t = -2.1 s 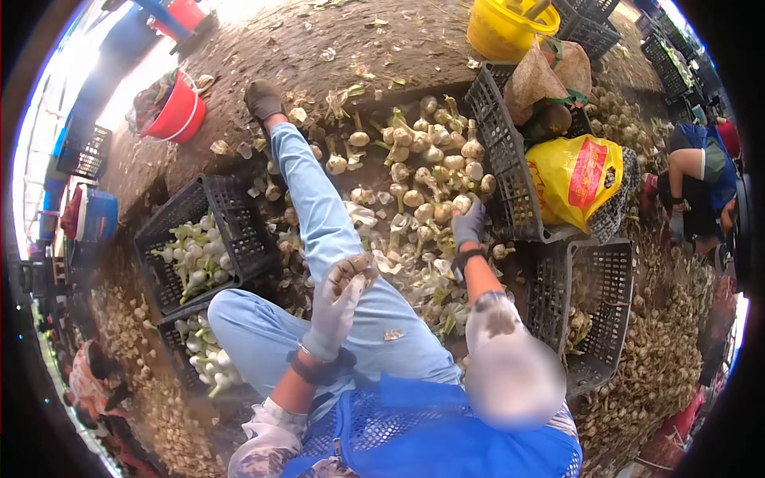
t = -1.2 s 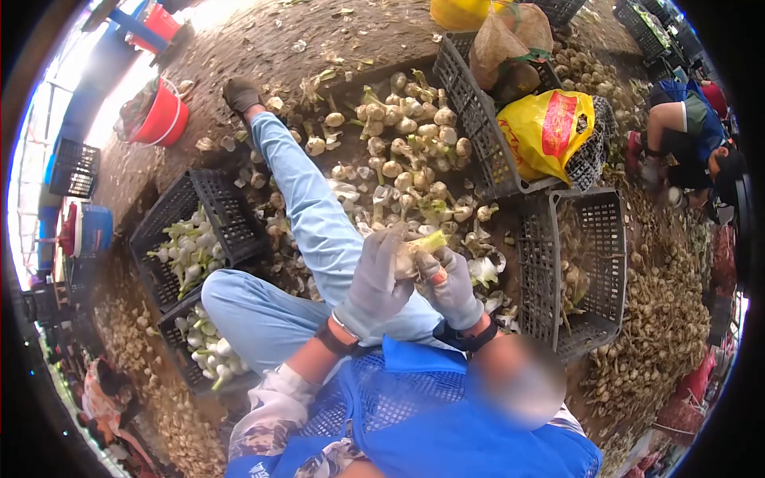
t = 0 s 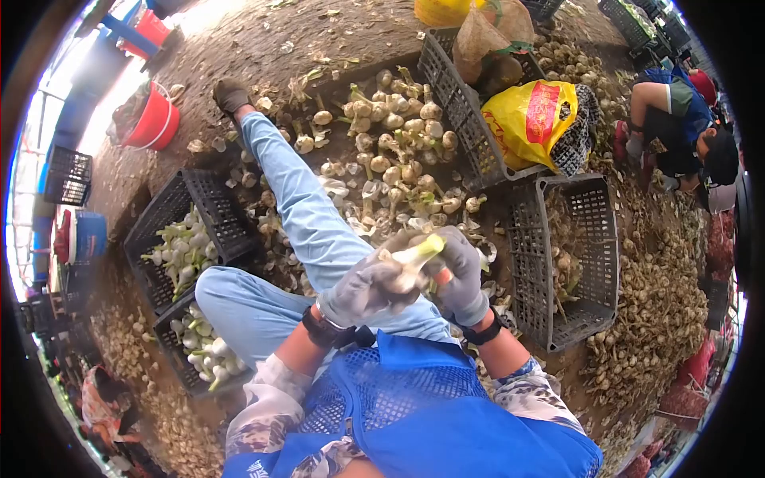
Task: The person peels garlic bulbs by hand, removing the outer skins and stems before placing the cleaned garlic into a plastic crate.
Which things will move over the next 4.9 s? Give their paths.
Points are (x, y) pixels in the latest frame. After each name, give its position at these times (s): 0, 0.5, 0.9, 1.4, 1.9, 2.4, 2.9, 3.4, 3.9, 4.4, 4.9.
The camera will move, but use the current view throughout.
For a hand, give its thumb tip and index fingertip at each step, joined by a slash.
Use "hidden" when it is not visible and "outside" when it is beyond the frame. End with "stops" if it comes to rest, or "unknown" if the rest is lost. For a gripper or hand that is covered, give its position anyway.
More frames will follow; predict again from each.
garlic bulb with green stem: (404, 268) (401, 249) (395, 259) (397, 265) (400, 260) (381, 245) (387, 244) (386, 247) (398, 255) (400, 257) (393, 260)
left hand: (396, 269)/(418, 233) (410, 264)/(399, 231) (390, 272)/(399, 242) (423, 279)/(396, 250) (414, 274)/(408, 243) (380, 253)/(381, 228) (393, 253)/(385, 228) (385, 254)/(376, 229) (399, 268)/(393, 240) (407, 275)/(400, 245) (403, 273)/(394, 244)
right hand: (425, 258)/(421, 241) (441, 251)/(420, 249) (480, 245)/(469, 236) (415, 278)/(417, 249) (428, 261)/(417, 253) (436, 264)/(443, 233) (414, 256)/(417, 238) (431, 254)/(432, 242) (429, 252)/(418, 245) (420, 260)/(413, 248) (431, 249)/(420, 248)

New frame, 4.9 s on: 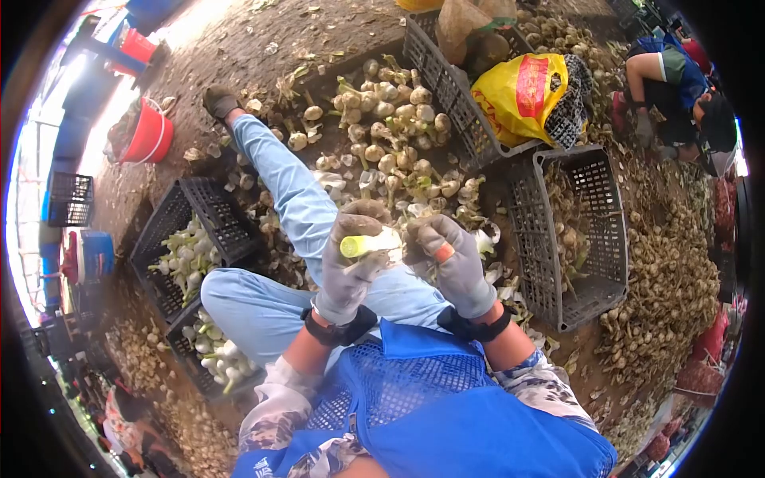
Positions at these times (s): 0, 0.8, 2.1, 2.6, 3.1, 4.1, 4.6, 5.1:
garlic bulb with green stem: (381, 245) (369, 235) (368, 246) (284, 223) (155, 238) hidden hidden hidden
garlic bulb with thick stem: hidden hidden hidden hidden hidden (408, 233) (415, 269) (425, 257)
left hand: (390, 258)/(378, 228) (343, 230)/(347, 205) (352, 219)/(361, 212) (241, 204)/(262, 196) (142, 251)/(137, 246) (421, 253)/(397, 204) (397, 280)/(424, 247) (406, 250)/(413, 238)
right hand: (420, 231)/(411, 231) (416, 244)/(418, 235) (393, 250)/(394, 239) (438, 238)/(428, 220) (398, 163)/(412, 142) (421, 220)/(425, 228) (428, 256)/(428, 234) (471, 245)/(448, 225)

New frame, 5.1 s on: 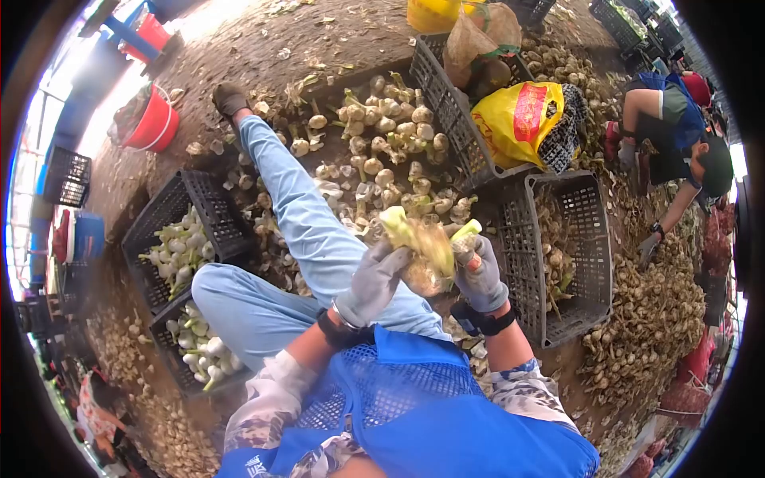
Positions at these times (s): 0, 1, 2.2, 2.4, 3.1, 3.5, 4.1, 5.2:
garlic bulb with thick stem: (421, 261) (438, 225) (112, 320) (139, 293) hidden hidden hidden hidden
garlic bulb with thin stem: hidden hidden (413, 198) (408, 198) (403, 207) (395, 203) (355, 243) (391, 294)
left hand: (403, 253)/(410, 243) (415, 244)/(403, 250) (114, 318)/(115, 315) (139, 291)/(146, 290) (197, 267)/(191, 266) (151, 324)/(153, 324) (376, 264)/(346, 210) (395, 309)/(385, 246)
right hand: (464, 250)/(443, 232) (486, 220)/(474, 221) (424, 195)/(422, 187) (430, 201)/(424, 193) (421, 214)/(414, 201) (401, 208)/(398, 193) (394, 232)/(382, 205) (396, 235)/(388, 224)

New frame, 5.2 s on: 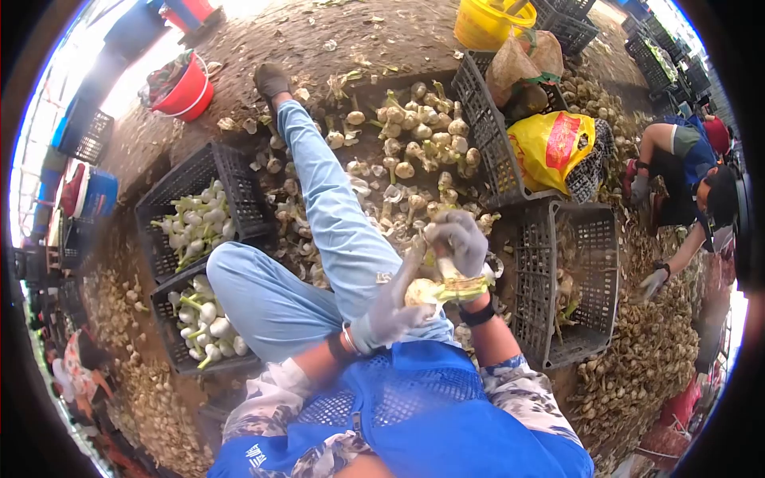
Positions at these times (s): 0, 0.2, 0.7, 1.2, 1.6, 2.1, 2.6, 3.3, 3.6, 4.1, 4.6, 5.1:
garlic bulb with thin stem: (424, 294) (409, 268) (412, 257) (417, 271) (437, 268) (452, 264) (490, 235) (163, 312) (162, 337) hidden hidden hidden
garlic bulb with long stem: hidden hidden hidden hidden hidden hidden hidden hidden (429, 178) (365, 212) (362, 235) (371, 291)
left hand: (429, 309)/(426, 247) (403, 268)/(415, 229) (421, 274)/(403, 238) (419, 294)/(420, 243) (431, 279)/(430, 249) (424, 290)/(433, 284) (424, 273)/(428, 247) (173, 302)/(159, 303) (168, 326)/(151, 332) (193, 231)/(152, 226) (378, 251)/(354, 203) (393, 318)/(367, 254)
right hand: (437, 238)/(433, 226) (451, 238)/(442, 215) (438, 257)/(429, 254) (474, 260)/(480, 238) (454, 280)/(446, 263) (471, 255)/(462, 252) (505, 232)/(495, 227) (439, 155)/(444, 142) (439, 180)/(437, 169) (412, 194)/(395, 190) (379, 227)/(366, 229) (400, 296)/(391, 282)

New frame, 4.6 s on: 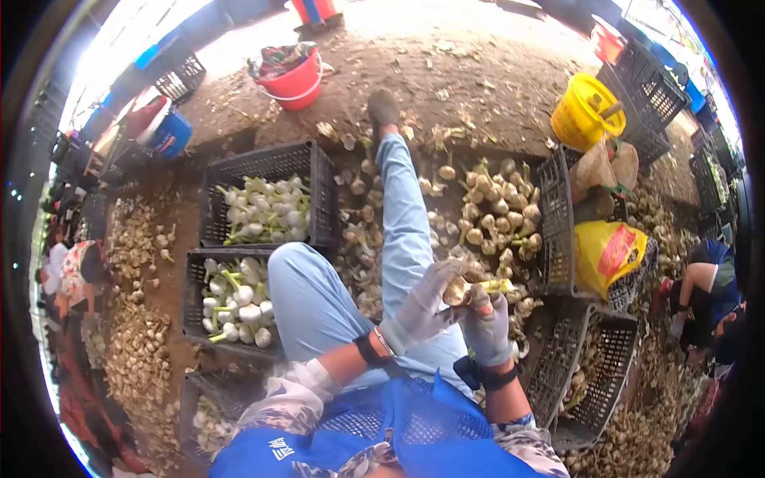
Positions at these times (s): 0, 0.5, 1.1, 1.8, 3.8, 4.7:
garlic bulb with long stem: (458, 290) (463, 340) (454, 435) (496, 322) (458, 269) (504, 288)
left hand: (464, 307)/(467, 264) (472, 365)/(478, 311) (431, 443)/(521, 405) (500, 337)/(503, 301) (445, 261)/(459, 253) (492, 272)/(500, 274)
right hand: (474, 289)/(459, 286) (484, 350)/(478, 337) (495, 460)/(516, 406) (533, 328)/(523, 327) (485, 329)/(497, 317) (499, 316)/(499, 311)

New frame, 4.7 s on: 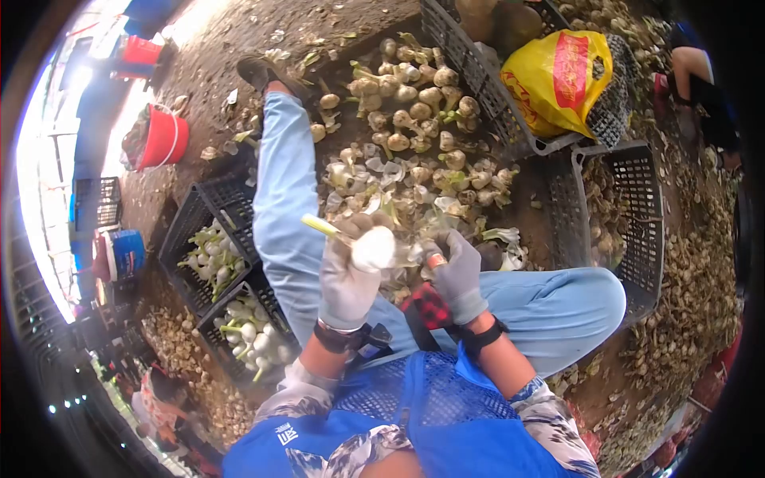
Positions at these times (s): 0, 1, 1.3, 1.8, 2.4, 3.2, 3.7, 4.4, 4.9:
garlic bulb with long stem: (373, 249) (295, 268) (306, 270) (197, 315) hidden hidden hidden hidden hidden
garlic bulb with green stem: hidden hidden hidden hidden (321, 243) (338, 288) (354, 283) (327, 295) (324, 298)
left hand: (342, 240)/(356, 235) (283, 243)/(290, 246) (278, 244)/(293, 256) (177, 317)/(187, 308) (311, 255)/(294, 217) (355, 302)/(329, 260) (358, 291)/(350, 255) (334, 314)/(328, 266) (334, 308)/(314, 275)
right hand: (430, 250)/(429, 243) (366, 318)/(360, 303) (330, 287)/(329, 279) (427, 193)/(421, 176) (381, 218)/(362, 212) (355, 288)/(352, 278) (384, 277)/(377, 268) (352, 288)/(359, 265) (345, 299)/(349, 283)

